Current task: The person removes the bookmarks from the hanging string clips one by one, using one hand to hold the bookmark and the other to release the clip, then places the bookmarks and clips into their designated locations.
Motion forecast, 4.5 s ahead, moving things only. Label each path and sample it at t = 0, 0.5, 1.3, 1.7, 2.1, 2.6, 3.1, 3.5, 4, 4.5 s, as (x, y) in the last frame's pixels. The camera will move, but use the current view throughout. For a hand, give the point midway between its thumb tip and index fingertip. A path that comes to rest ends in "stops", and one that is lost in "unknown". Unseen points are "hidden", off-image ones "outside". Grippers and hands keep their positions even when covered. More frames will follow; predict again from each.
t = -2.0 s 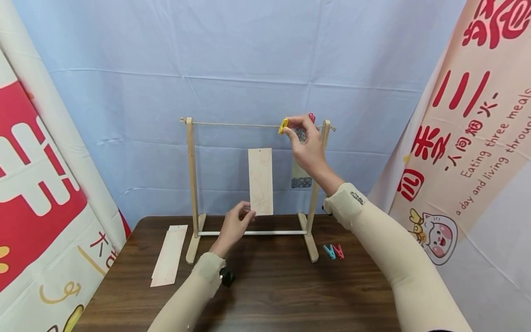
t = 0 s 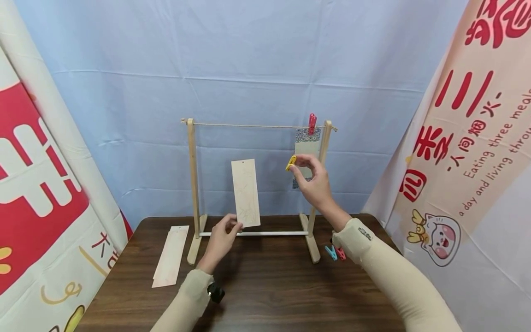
pale cream bookmark: (246, 193) (242, 197) (236, 201) (237, 205) (233, 209) (227, 211) (222, 214) (218, 217) (213, 221) (204, 224)
yellow clothespin: (291, 162) (293, 170) (293, 182) (296, 188) (298, 195) (302, 202) (305, 210) (310, 215) (318, 222) (324, 224)
left hand: (248, 221) (246, 225) (240, 228) (239, 233) (237, 237) (232, 239) (226, 242) (222, 245) (215, 250) (206, 253)
right hand: (299, 162) (300, 170) (301, 182) (304, 187) (307, 194) (310, 201) (313, 209) (317, 214) (326, 219) (332, 222)

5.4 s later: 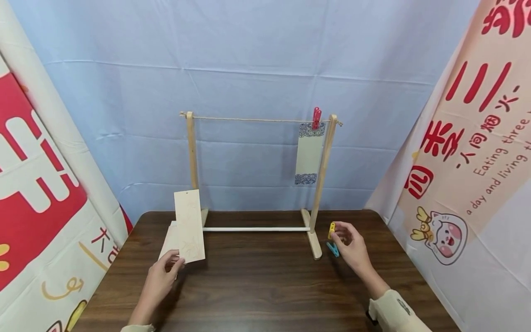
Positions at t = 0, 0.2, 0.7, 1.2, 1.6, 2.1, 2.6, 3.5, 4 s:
pale cream bookmark: (189, 226) (185, 227) (178, 232) (170, 236) (164, 240) (161, 245) (162, 247) (168, 254) (169, 256)
yellow clothespin: (332, 229) (333, 230) (335, 235) (336, 241) (339, 247) (340, 254) (340, 256) (339, 259) (339, 261)
left hand: (190, 255) (186, 257) (176, 262) (166, 266) (158, 270) (155, 273) (155, 275) (158, 278) (158, 278)
right hand: (338, 228) (338, 229) (340, 235) (341, 241) (345, 247) (346, 254) (347, 256) stops

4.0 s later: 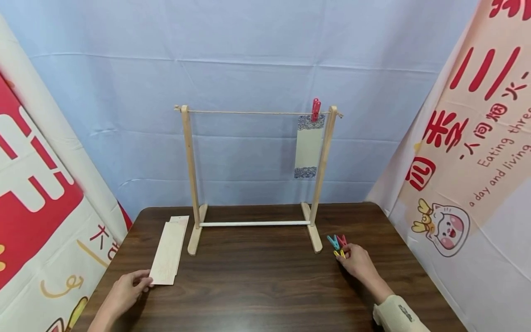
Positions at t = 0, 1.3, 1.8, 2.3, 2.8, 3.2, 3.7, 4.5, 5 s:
pale cream bookmark: (168, 253) (165, 252) (155, 265) stops
left hand: (158, 274) (155, 278) (152, 277) (158, 268) (165, 263) (172, 257) (182, 251) (194, 242) (204, 236)
right hand: (346, 254) (346, 253) (346, 250) (343, 246) (342, 243) (341, 241) (340, 238) (337, 224) (334, 217)

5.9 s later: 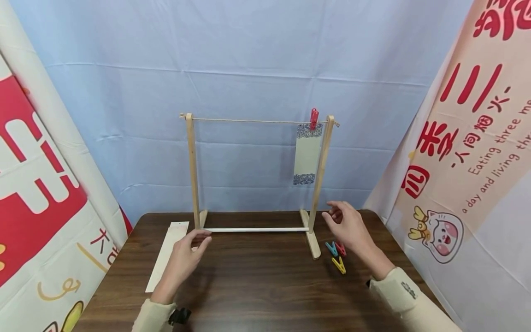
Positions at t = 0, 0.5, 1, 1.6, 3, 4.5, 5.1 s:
left hand: (218, 236) (226, 233) (236, 229) (246, 224) (265, 207) (273, 192) (278, 188)
right hand: (331, 209) (329, 200) (328, 192) (328, 179) (325, 159) (332, 132) (329, 122)

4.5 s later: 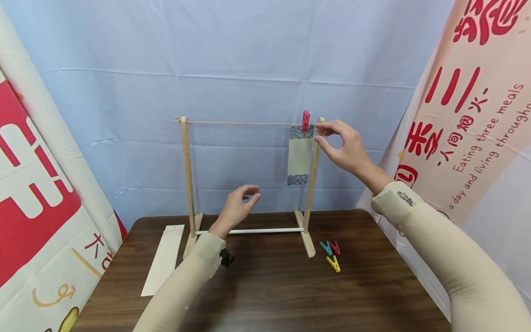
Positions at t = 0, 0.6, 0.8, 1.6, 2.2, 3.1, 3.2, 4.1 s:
left hand: (267, 192) (272, 189) (275, 189) (285, 186) (294, 186) (298, 190) stops
right hand: (323, 133) (320, 124) (319, 121) (316, 114) (311, 116) stops

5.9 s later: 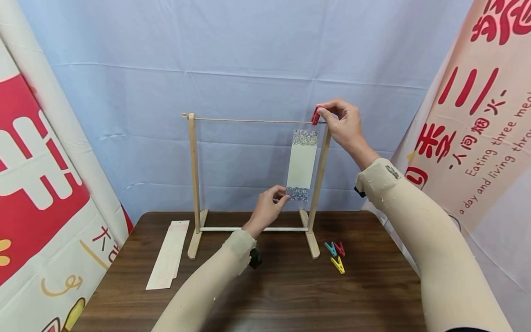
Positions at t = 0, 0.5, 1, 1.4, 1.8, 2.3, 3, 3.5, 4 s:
bookmark with blue patterned ends: (301, 166) (294, 169) (286, 173) (283, 174) (279, 177) (272, 180) (265, 184) (259, 187) (252, 192)
red clothespin: (316, 116) (318, 114) (318, 116) (319, 117) (319, 125) (319, 136) (321, 154) (320, 168) (319, 181)
left hand: (296, 195) (290, 198) (284, 200) (280, 203) (276, 206) (271, 210) (264, 214) (257, 217) (251, 222)
right hand: (324, 109) (325, 109) (326, 113) (328, 115) (327, 123) (328, 134) (330, 151) (327, 166) (327, 179)

